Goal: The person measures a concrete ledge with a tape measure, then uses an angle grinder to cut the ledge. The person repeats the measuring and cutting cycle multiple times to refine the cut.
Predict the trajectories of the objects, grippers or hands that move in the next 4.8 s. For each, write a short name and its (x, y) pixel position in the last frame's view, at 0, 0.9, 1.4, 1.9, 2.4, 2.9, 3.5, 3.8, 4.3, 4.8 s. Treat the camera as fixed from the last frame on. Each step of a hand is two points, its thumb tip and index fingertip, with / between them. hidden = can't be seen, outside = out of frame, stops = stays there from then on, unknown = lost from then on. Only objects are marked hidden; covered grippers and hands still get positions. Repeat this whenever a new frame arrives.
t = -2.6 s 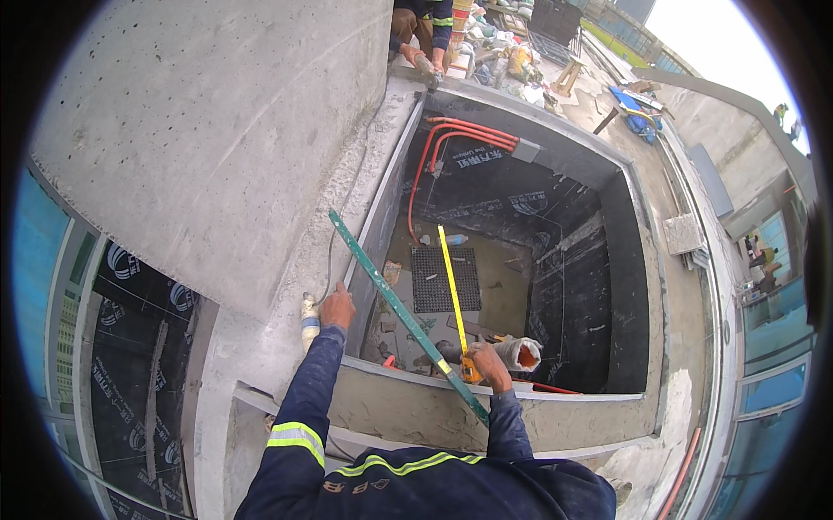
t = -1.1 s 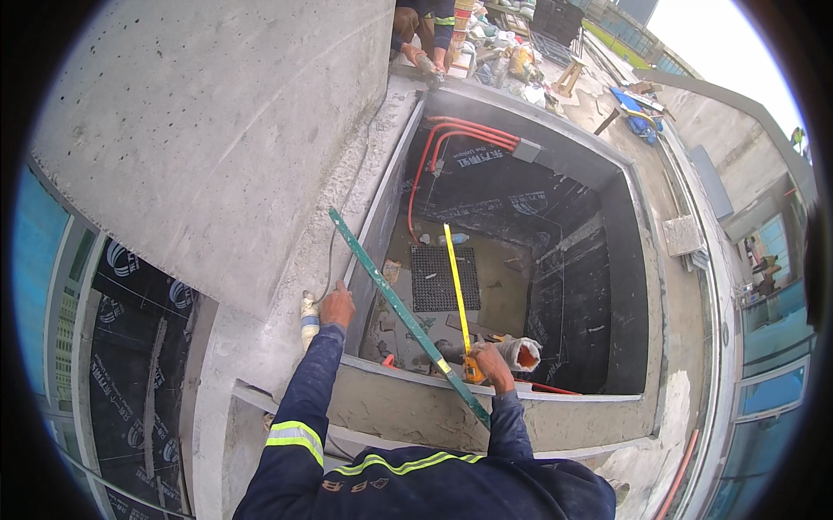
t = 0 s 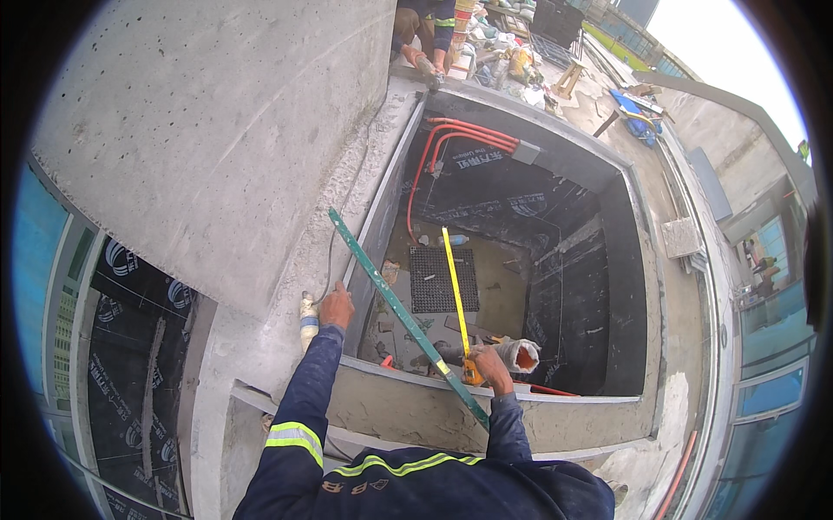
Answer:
orange tape measure with yellow blade: (472, 372) (471, 371) (469, 363) (444, 343) (444, 334) (445, 334) (447, 347) stops
right hand: (469, 364)/(467, 359) (467, 364)/(466, 359) (461, 358)/(461, 355) (437, 341)/(439, 338) (439, 334)/(441, 330) (440, 335)/(441, 335) (446, 337)/(443, 335) stops

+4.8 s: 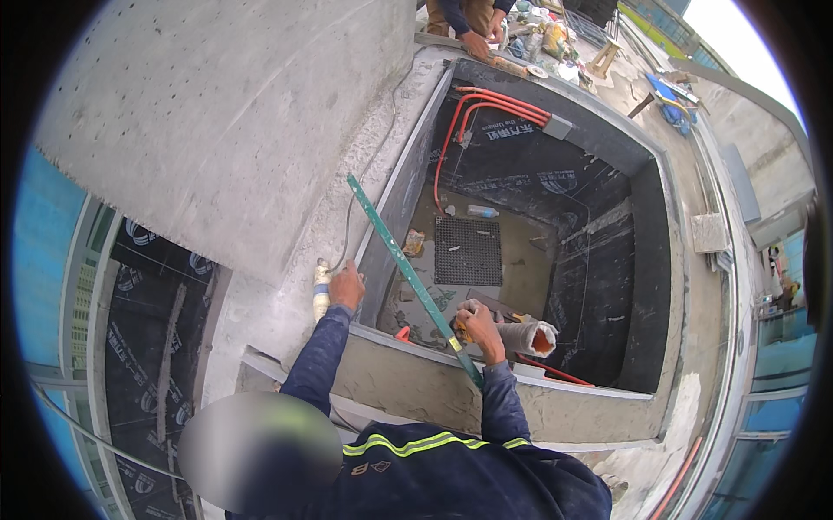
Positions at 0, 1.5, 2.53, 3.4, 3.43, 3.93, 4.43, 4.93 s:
orange tape measure with yellow blade: (462, 324) (462, 324) (457, 317) (471, 326) (466, 327) (426, 347) stops
left hand: (360, 275)/(350, 269) (357, 277)/(348, 270) (352, 276)/(340, 267) (368, 283)/(358, 276) (380, 291)/(370, 283) (417, 340)/(420, 338) (421, 347)/(421, 344) (421, 346)/(423, 343)
right hand: (461, 314)/(459, 312) (460, 314)/(457, 316) (454, 312)/(452, 313) (463, 320)/(469, 316) (461, 325)/(468, 319) (426, 334)/(440, 330) (423, 343)/(432, 342) (424, 341)/(433, 342)

